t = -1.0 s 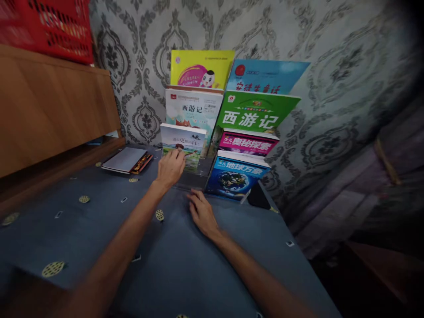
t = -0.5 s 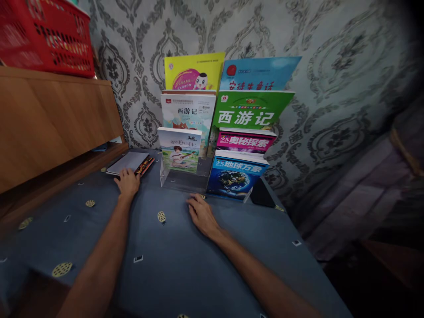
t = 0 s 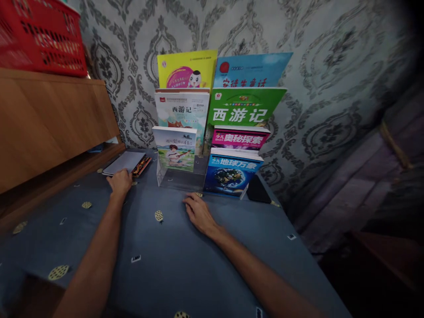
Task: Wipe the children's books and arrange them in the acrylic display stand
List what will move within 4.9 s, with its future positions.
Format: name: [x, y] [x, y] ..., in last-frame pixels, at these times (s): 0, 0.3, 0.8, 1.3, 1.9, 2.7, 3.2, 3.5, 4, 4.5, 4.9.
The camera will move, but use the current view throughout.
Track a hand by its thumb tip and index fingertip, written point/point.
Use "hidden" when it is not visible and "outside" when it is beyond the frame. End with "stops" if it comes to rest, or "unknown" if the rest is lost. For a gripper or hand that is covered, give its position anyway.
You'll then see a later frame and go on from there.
thin pale grey-blue book: [125, 163] [125, 162] [125, 162] [124, 172] [121, 179] [135, 208] [196, 231] [229, 242] [225, 248] stops
left hand: [130, 173]/[127, 175] [130, 173]/[127, 174] [127, 173]/[129, 168] [134, 181]/[135, 176] [120, 193]/[123, 189] [109, 232]/[131, 222] [170, 255]/[188, 248] [201, 277]/[213, 266] [211, 244]/[212, 238] [204, 227]/[199, 222] [202, 224]/[195, 223]
right hand: [187, 205]/[180, 203] [187, 205]/[180, 203] [187, 205]/[180, 204] [187, 205]/[180, 204] [186, 205]/[180, 205] [186, 204]/[179, 202] [189, 232]/[179, 218] [198, 240]/[188, 224] [222, 239]/[213, 223] [228, 237]/[221, 221] [231, 236]/[228, 219]

